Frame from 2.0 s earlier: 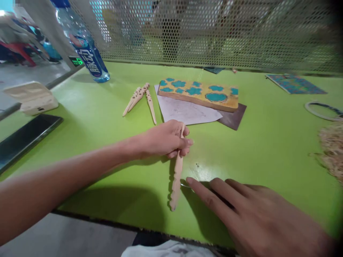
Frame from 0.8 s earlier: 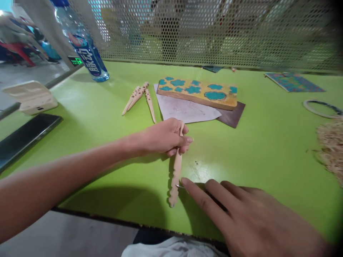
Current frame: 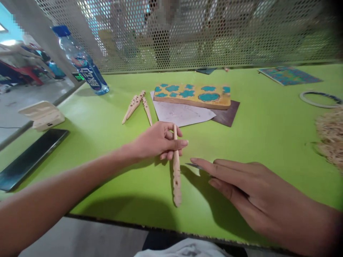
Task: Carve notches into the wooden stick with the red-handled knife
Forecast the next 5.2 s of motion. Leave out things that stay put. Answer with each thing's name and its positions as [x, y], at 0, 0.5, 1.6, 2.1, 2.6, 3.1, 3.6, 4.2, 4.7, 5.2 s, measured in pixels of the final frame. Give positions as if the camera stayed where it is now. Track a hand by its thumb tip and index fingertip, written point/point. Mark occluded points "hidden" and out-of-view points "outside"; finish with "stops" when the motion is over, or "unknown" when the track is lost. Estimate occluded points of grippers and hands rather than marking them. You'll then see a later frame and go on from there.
notched wooden stick: [176, 165] [177, 161] [178, 161] [181, 165] [178, 162] [178, 160] [176, 160] [178, 159] stops
red-handled carving knife: [196, 166] [193, 177] [187, 185] [197, 175] [192, 182] [192, 179] stops
left hand: [189, 144]/[181, 140] [187, 137]/[184, 132] [190, 141]/[181, 136] [190, 141]/[183, 141] [185, 137]/[183, 135] [187, 137]/[182, 136] [187, 136]/[185, 132] [186, 135]/[181, 134] [186, 132]/[184, 129] [188, 132]/[185, 130]
right hand: [216, 180]/[191, 167] [222, 189]/[188, 174] [226, 202]/[186, 178] [234, 194]/[193, 174] [233, 197]/[191, 179] [231, 195]/[190, 178] [226, 193]/[189, 175] [227, 191]/[190, 175] [226, 193]/[189, 175] [225, 194]/[187, 174]

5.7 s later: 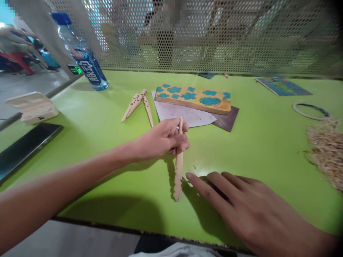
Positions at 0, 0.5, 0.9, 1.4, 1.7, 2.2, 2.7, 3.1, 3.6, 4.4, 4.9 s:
notched wooden stick: [180, 160] [180, 160] [178, 160] [179, 160] [178, 160] [178, 160] [179, 143] [178, 144] stops
red-handled carving knife: [189, 183] [189, 183] [189, 184] [189, 186] [186, 187] [187, 184] [198, 164] [196, 165] [192, 166] [191, 171] [192, 173]
left hand: [193, 136]/[187, 135] [199, 137]/[186, 135] [193, 137]/[186, 134] [192, 137]/[187, 135] [199, 141]/[185, 135] [200, 139]/[183, 135] [180, 123]/[171, 118] [177, 123]/[170, 121] [173, 124]/[167, 123] [173, 125]/[169, 125] [172, 126]/[167, 126]
right hand: [224, 199]/[189, 177] [223, 203]/[190, 177] [222, 201]/[190, 180] [227, 206]/[189, 181] [223, 204]/[187, 180] [228, 204]/[189, 179] [222, 187]/[197, 158] [226, 191]/[196, 161] [227, 198]/[194, 163] [224, 202]/[192, 164] [224, 203]/[193, 164]

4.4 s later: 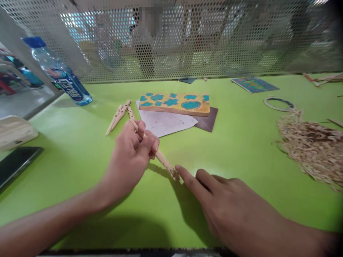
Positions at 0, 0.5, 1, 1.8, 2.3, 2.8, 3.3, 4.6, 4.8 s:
red-handled carving knife: [178, 176] [180, 178] [181, 171] [180, 172] [182, 172] [176, 178] [175, 179] [188, 171] [184, 173]
left hand: [154, 135]/[148, 136] [154, 135]/[148, 136] [154, 134]/[148, 136] [155, 134]/[149, 135] [160, 132]/[151, 133] [168, 130]/[164, 129] [168, 131]/[165, 130] [172, 142]/[167, 133] [172, 143]/[165, 132]
right hand: [212, 203]/[178, 169] [213, 204]/[179, 169] [213, 198]/[181, 166] [214, 201]/[181, 168] [214, 198]/[181, 168] [204, 189]/[176, 175] [198, 187]/[174, 174] [194, 175]/[194, 175] [194, 181]/[194, 182]

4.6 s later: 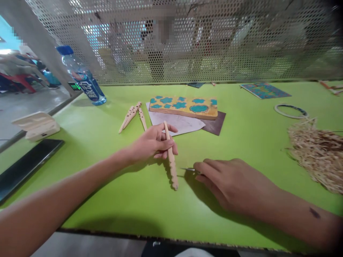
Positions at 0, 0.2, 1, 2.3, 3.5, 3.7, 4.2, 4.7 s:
notched wooden stick: [171, 156] [171, 155] [171, 156] [174, 157] [183, 192] [196, 192] [202, 187] [206, 181]
red-handled carving knife: [194, 171] [190, 173] [198, 169] [189, 176] [258, 138] [239, 133] [248, 136] [281, 140]
left hand: [181, 142]/[176, 133] [181, 142]/[174, 132] [178, 144]/[172, 134] [182, 145]/[179, 137] [181, 188]/[175, 188] [189, 192]/[183, 193] [192, 192]/[188, 191] [212, 249]/outside
right hand: [201, 174]/[200, 175] [200, 181]/[200, 182] [201, 175]/[200, 176] [200, 181]/[195, 181] [240, 141]/[244, 143] [230, 142]/[220, 124] [211, 137]/[224, 148] [258, 120]/[273, 167]

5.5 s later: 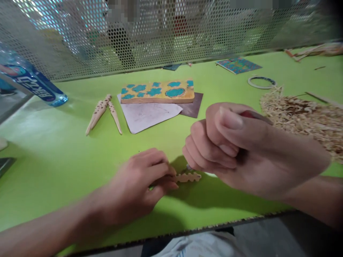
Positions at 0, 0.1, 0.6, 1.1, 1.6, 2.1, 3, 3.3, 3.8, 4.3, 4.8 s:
red-handled carving knife: hidden hidden hidden hidden hidden hidden hidden [233, 124] [243, 114] [256, 131] [270, 149]

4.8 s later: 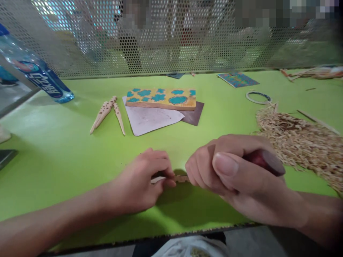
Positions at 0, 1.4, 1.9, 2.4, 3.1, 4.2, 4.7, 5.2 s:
red-handled carving knife: [260, 160] [236, 134] [247, 139] [256, 144] [260, 157] [241, 137] [250, 152] [214, 163]
right hand: [198, 158]/[240, 188] [190, 142]/[223, 174] unknown

